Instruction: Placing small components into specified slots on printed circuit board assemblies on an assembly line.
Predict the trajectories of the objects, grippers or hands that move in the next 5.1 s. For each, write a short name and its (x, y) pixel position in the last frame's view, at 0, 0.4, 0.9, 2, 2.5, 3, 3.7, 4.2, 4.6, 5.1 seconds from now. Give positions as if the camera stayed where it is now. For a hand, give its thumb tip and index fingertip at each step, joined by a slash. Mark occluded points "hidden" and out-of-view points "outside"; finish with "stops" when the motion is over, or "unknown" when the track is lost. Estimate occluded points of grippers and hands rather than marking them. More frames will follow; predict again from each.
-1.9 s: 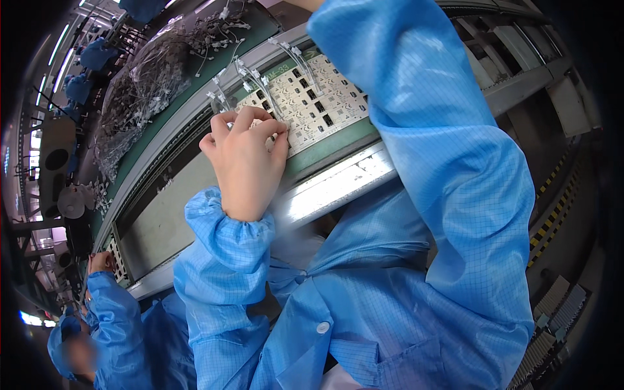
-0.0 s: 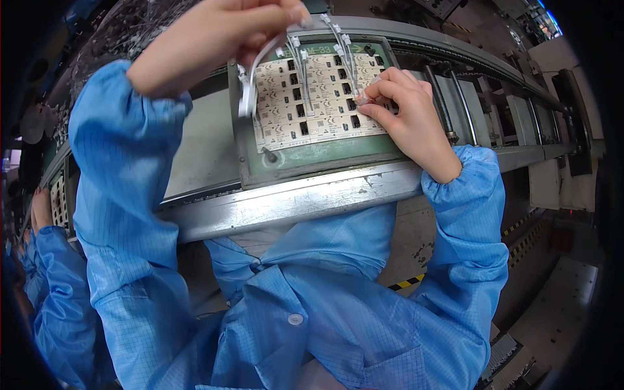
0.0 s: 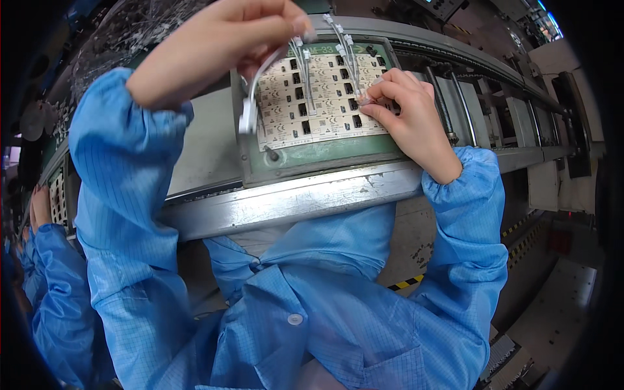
short wire lead with white connector: (256, 81) (270, 151) (255, 110) (231, 72) hidden hidden hidden hidden hidden hidden
short wire lead with white connector: (356, 76) (357, 77) (358, 72) (372, 76) stops
left hand: (298, 24)/(301, 35) (286, 86)/(291, 93) (292, 110)/(291, 97) (321, 96)/(320, 90) (311, 125)/(311, 117) (305, 132)/(309, 126) (333, 139)/(331, 133) (337, 141)/(338, 129) stops
right hand: (366, 109)/(373, 102) (374, 111)/(376, 109) (389, 117)/(384, 111) outside outside outside (399, 101)/(397, 94) (415, 102)/(405, 86) (408, 114)/(406, 105) (401, 119)/(401, 111)

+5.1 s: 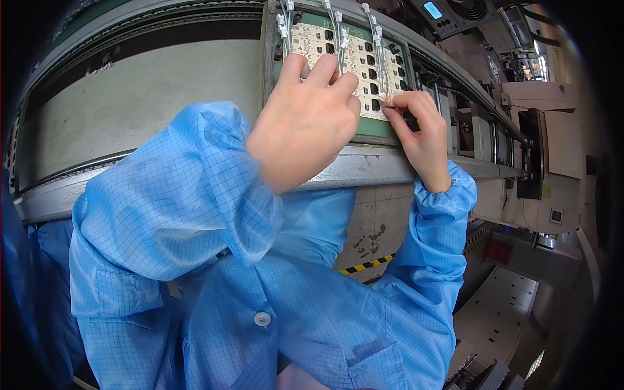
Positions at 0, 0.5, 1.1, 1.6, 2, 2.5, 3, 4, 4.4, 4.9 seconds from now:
short wire lead with white connector: (385, 80) (384, 84) (383, 84) (385, 88) (391, 87) (407, 90) (424, 94) stops
left hand: (332, 120)/(337, 105) (332, 122)/(338, 107) (333, 125)/(339, 108) (336, 124)/(339, 111) (342, 119)/(344, 105) (365, 38)/(359, 16) (356, 34)/(349, 26) (359, 31)/(358, 26) (371, 31)/(369, 24) (322, 3)/outside
right hand: (389, 110)/(391, 102) (395, 113)/(393, 104) (396, 111)/(402, 105) (396, 114)/(407, 113) (403, 117)/(405, 116) (369, 14)/(359, 2) (387, 31)/(381, 26) (401, 43)/(391, 38) (379, 29)/(379, 24) (370, 25)/(369, 17)

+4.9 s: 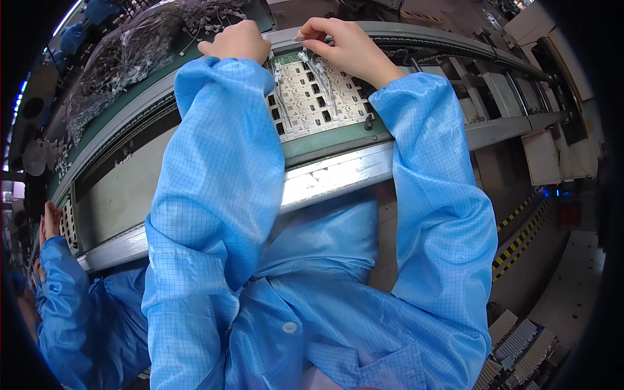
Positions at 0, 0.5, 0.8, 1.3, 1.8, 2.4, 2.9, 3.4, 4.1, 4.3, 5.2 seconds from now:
left hand: (264, 45)/(251, 37) (298, 43)/(295, 38) (293, 45)/(292, 39) (260, 51)/(260, 28) (267, 52)/(273, 29) (283, 53)/(294, 30) (290, 55)/(293, 31) (306, 55)/(301, 37) (238, 49)/(229, 48) (244, 46)/(242, 42) (262, 57)/(264, 50)
right hand: (303, 43)/(301, 35) (315, 37)/(309, 32) (313, 42)/(310, 34) (296, 39)/(291, 32) (295, 42)/(284, 38) (314, 42)/(305, 43) (297, 54)/(312, 50) (311, 47)/(322, 44) (293, 56)/(308, 51) (299, 53)/(311, 50) (290, 53)/(296, 51)

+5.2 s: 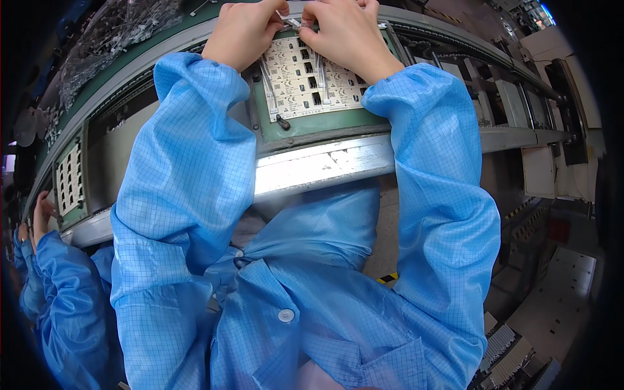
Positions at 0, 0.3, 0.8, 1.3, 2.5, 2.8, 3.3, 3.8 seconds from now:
left hand: (277, 24)/(280, 17) (262, 34)/(270, 22) (255, 69)/(254, 61) (266, 19)/(265, 14) (293, 32)/(297, 28) (286, 34)/(291, 25) (208, 81)/(222, 63) (188, 212)/(187, 198)
right hand: (309, 23)/(315, 22) (312, 21)/(320, 16) (335, 50)/(325, 48) (390, 73)/(383, 75) (321, 22)/(329, 25) (310, 25)/(318, 24) (325, 10)/outside (289, 150)/(250, 143)

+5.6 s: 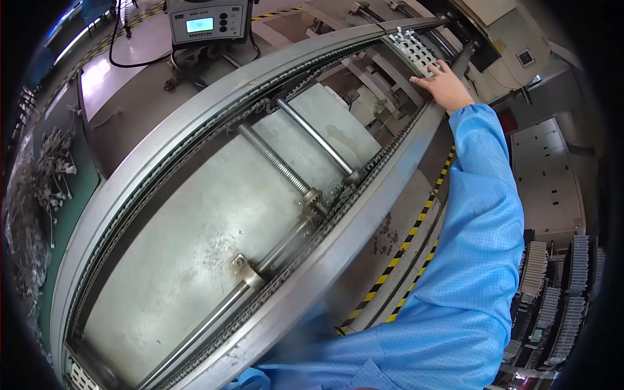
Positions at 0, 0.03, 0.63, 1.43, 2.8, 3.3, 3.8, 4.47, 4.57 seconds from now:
green carrier pallet with circuit board panel: (414, 53) (414, 53) (426, 50) (433, 112) stops
green carrier pallet with circuit board panel: (83, 378) (83, 378) (83, 378) hidden (131, 384) stops
short wire lead with white connector: hidden hidden hidden hidden (41, 265) (51, 336) (66, 341) (70, 350) (69, 352)
left hand: outside outside outside outside (29, 283)/(26, 268) unknown
right hand: (433, 88)/(410, 75) (434, 87)/(411, 74) (417, 75)/(401, 63) outside (83, 236)/(81, 225) (90, 200)/(94, 183) (81, 188)/(86, 171) (98, 209)/(103, 198) (74, 241)/(75, 227)

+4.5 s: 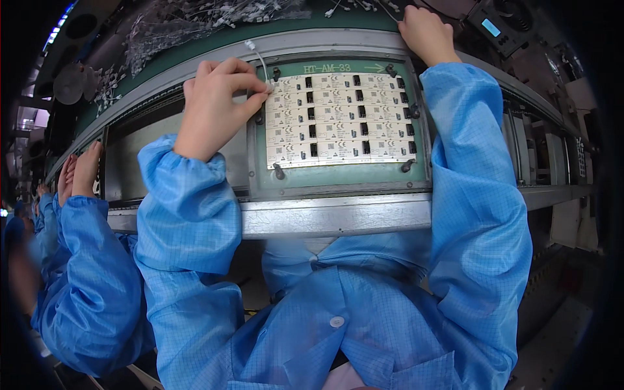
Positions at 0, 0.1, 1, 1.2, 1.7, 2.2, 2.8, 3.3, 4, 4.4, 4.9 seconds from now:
short wire lead with white connector: hidden hidden (404, 26) (388, 12) (387, 19) (370, 21) (310, 52) (308, 54) stops
short wire lead with white connector: hidden hidden hidden hidden hidden hidden (269, 37) (279, 61) (262, 60) (267, 63) (266, 63)
left hand: (262, 96)/(259, 90) (262, 103)/(261, 95) outside outside (347, 5)/(346, 2) outside (261, 53)/(259, 39) (278, 91)/(272, 87) (265, 93)/(264, 92) (260, 99)/(262, 94) (261, 97)/(259, 91)
right hand: (404, 22)/(411, 21) (404, 18)/(404, 14) (421, 27)/(418, 15) (416, 27)/(409, 16) (412, 31)/(406, 23) (396, 31)/(392, 25) (327, 80)/(331, 75) (324, 80)/(329, 75) (334, 78)/(337, 72) (341, 15)/(349, 12) outside

